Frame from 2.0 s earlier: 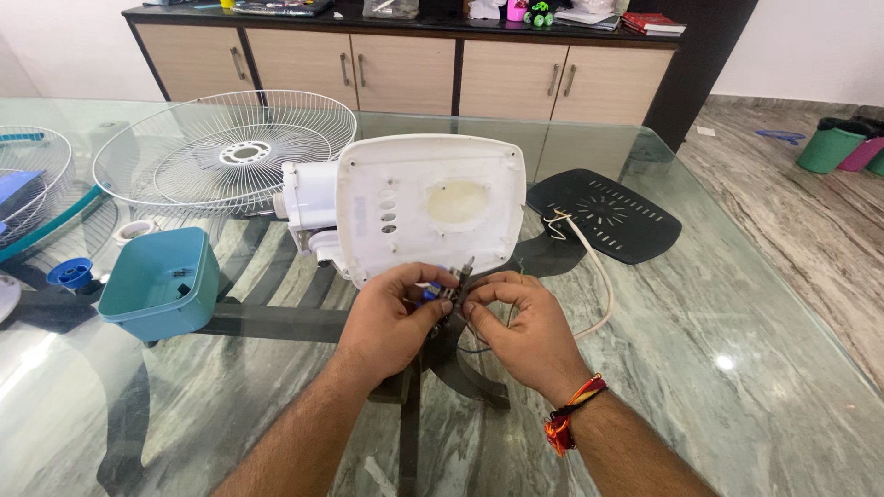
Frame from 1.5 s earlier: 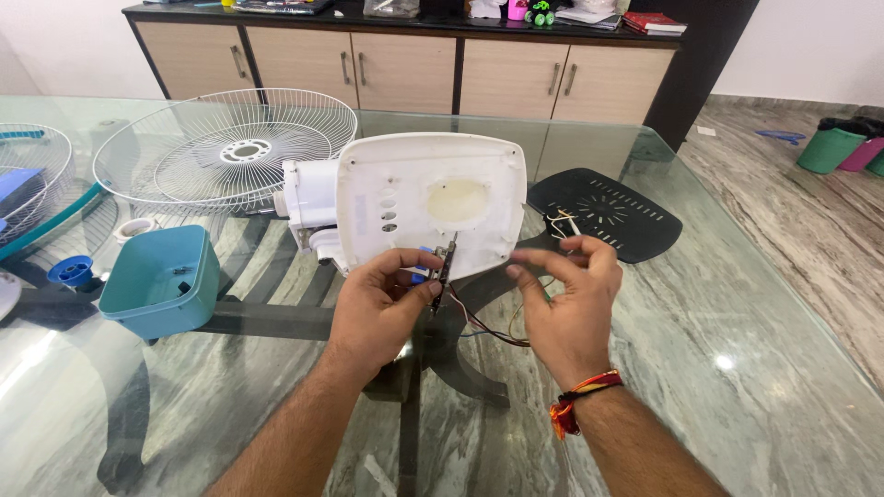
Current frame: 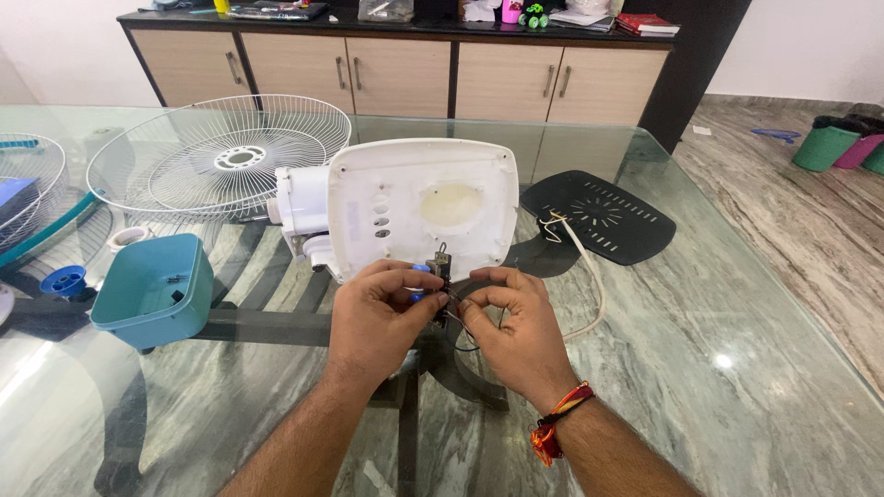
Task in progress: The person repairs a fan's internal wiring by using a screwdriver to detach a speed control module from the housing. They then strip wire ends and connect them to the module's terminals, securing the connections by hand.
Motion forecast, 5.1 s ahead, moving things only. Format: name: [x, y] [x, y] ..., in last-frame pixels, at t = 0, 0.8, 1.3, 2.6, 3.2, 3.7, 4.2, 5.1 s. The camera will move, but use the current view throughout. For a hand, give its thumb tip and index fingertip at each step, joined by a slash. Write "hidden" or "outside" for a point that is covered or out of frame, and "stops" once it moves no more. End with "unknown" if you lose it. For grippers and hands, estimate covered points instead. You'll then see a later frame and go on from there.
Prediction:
speed control switch module with blue buttons: [437, 280] [419, 298] [417, 306] [421, 302] [417, 299] [412, 302] stops
bunch of thin colored fan wires: [461, 324] [464, 331] [458, 329] [452, 323] [468, 330] [472, 330] [475, 338] [449, 333]
left hand: [441, 301]/[438, 286] [428, 305]/[418, 287] [445, 297]/[446, 291] [432, 301]/[438, 300] [432, 291]/[431, 288] [435, 293]/[434, 291] [434, 292]/[433, 293] [436, 293]/[444, 280]
right hand: [466, 311]/[463, 317] [479, 291]/[479, 295] [460, 306]/[462, 298] [459, 315]/[461, 311] [480, 287]/[488, 265] [481, 290]/[494, 262] [518, 273]/[515, 283] [454, 311]/[450, 308]

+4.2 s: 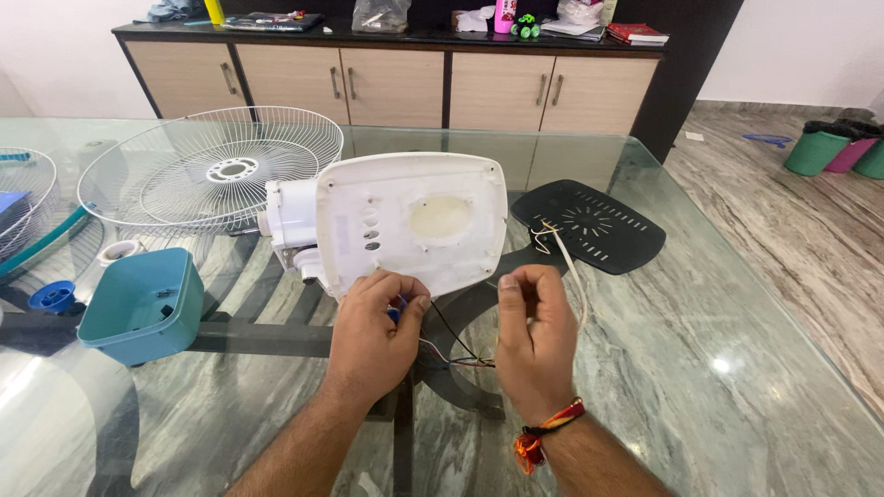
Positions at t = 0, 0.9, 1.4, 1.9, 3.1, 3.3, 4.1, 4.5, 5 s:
speed control switch module with blue buttons: [396, 311] [392, 307] [399, 310] [393, 309] [398, 306] [408, 310] [413, 319] [408, 300] [412, 301]
bunch of thin colored fan wires: [460, 347] [436, 341] [438, 340] [438, 343] [438, 341] [449, 348] [445, 350] [439, 338] [447, 322]
left hand: [420, 300]/[419, 301] [422, 301]/[430, 288] [426, 305]/[429, 302] [422, 305]/[429, 296] [428, 300]/[424, 301] [405, 281]/[405, 273] [421, 338]/[394, 333] [408, 310]/[395, 314] [410, 293]/[410, 299]
right hand: [502, 282]/[500, 291] [440, 319]/[436, 316] [440, 322]/[434, 319] [445, 318]/[438, 321] [441, 321]/[435, 321] [462, 304]/[478, 304] [459, 340]/[465, 336] [441, 335]/[448, 325] [443, 326]/[443, 321]

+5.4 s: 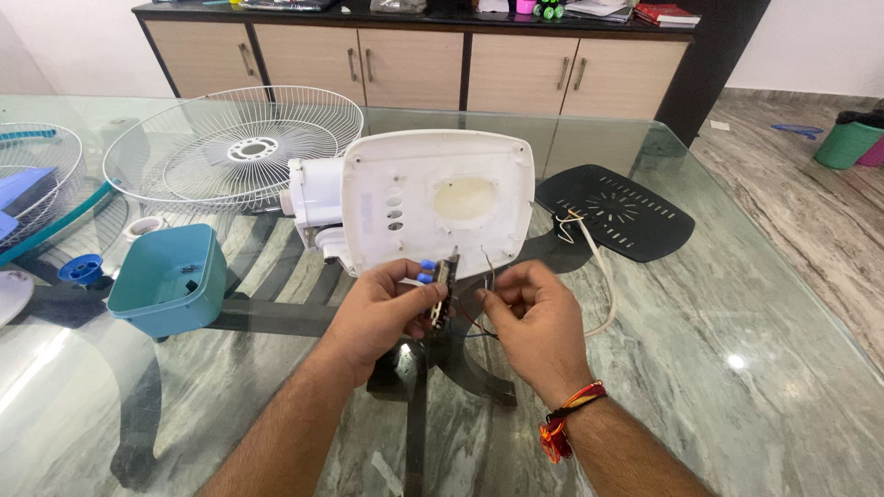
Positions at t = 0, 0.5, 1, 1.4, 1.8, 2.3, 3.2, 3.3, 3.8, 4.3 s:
speed control switch module with blue buttons: [441, 287] [441, 285] [428, 281] [425, 301] [427, 299] [429, 297] [422, 298] [422, 296] [432, 294] hidden
left hand: [442, 286]/[440, 284] [444, 287]/[438, 282] [437, 298]/[413, 290] [458, 304]/[456, 283] [435, 283]/[441, 287] [453, 300]/[450, 299] [444, 308]/[451, 292] [445, 300]/[450, 295] [451, 293]/[447, 291] [457, 283]/[449, 295]
right hand: [482, 294]/[491, 296] [467, 312]/[464, 304] [474, 302]/[472, 295] [471, 308]/[467, 300] [469, 312]/[464, 307] [466, 312]/[463, 307] [465, 314]/[462, 305] [466, 314]/[463, 305] stops

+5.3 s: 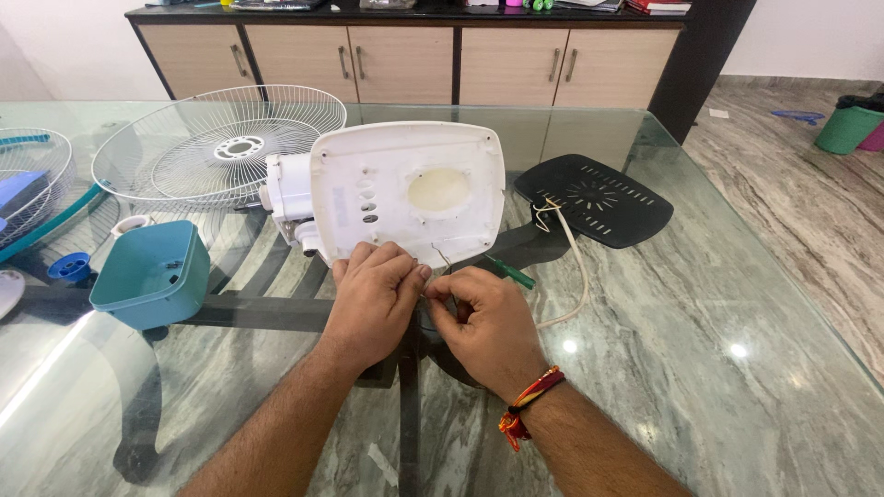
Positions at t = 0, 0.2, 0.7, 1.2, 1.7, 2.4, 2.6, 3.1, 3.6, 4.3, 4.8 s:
left hand: [423, 272]/[416, 285] [417, 270]/[409, 287] [416, 290]/[417, 285] [415, 268]/[403, 297] [416, 282]/[409, 288] [412, 277]/[405, 287] [419, 280]/[405, 297] [400, 277]/[366, 291] [408, 296]/[389, 302] [409, 286]/[398, 238] [420, 297]/[425, 272]
right hand: [431, 304]/[431, 295] [430, 305]/[430, 296] [433, 301]/[433, 293] [432, 303]/[434, 295] [432, 302]/[434, 292] [429, 303]/[431, 293] [429, 304]/[431, 295] [452, 293]/[452, 286] [446, 300]/[442, 295] [436, 303]/[433, 294] [433, 301]/[437, 291]

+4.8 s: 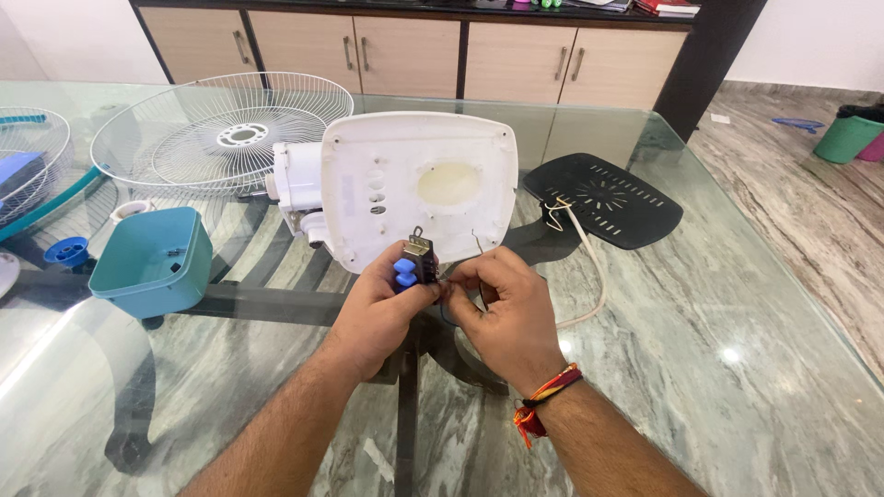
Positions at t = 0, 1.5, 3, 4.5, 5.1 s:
left hand: [436, 289]/[440, 264] [440, 286]/[436, 253] [439, 293]/[438, 260] [421, 287]/[410, 239] [445, 285]/[449, 269]

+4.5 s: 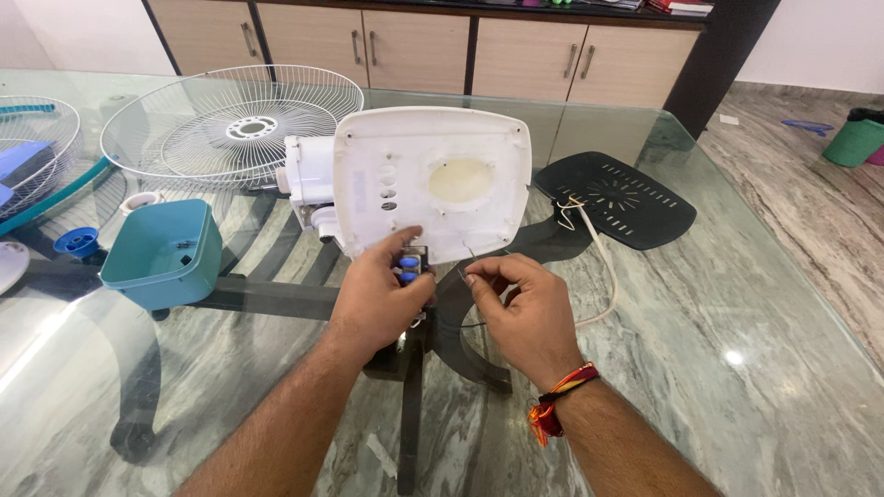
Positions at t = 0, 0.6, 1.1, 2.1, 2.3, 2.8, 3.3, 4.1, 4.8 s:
speed control switch module with blue buttons: [413, 271] hidden hidden hidden hidden [420, 310] stops
left hand: [430, 282]/[419, 233] [454, 280]/[458, 265] [459, 282]/[463, 269] [461, 280]/[454, 279] [455, 273]/[452, 275] [440, 250]/[431, 275] [454, 266]/[448, 282] [457, 293]/[467, 273] [443, 260]/[446, 269]
right hand: [469, 282]/[466, 278] [470, 278]/[467, 265] [468, 281]/[484, 256] [463, 282]/[480, 260] [462, 284]/[478, 260] [461, 289]/[478, 261] [459, 291]/[473, 266] [465, 285]/[481, 261] [467, 287]/[482, 261]

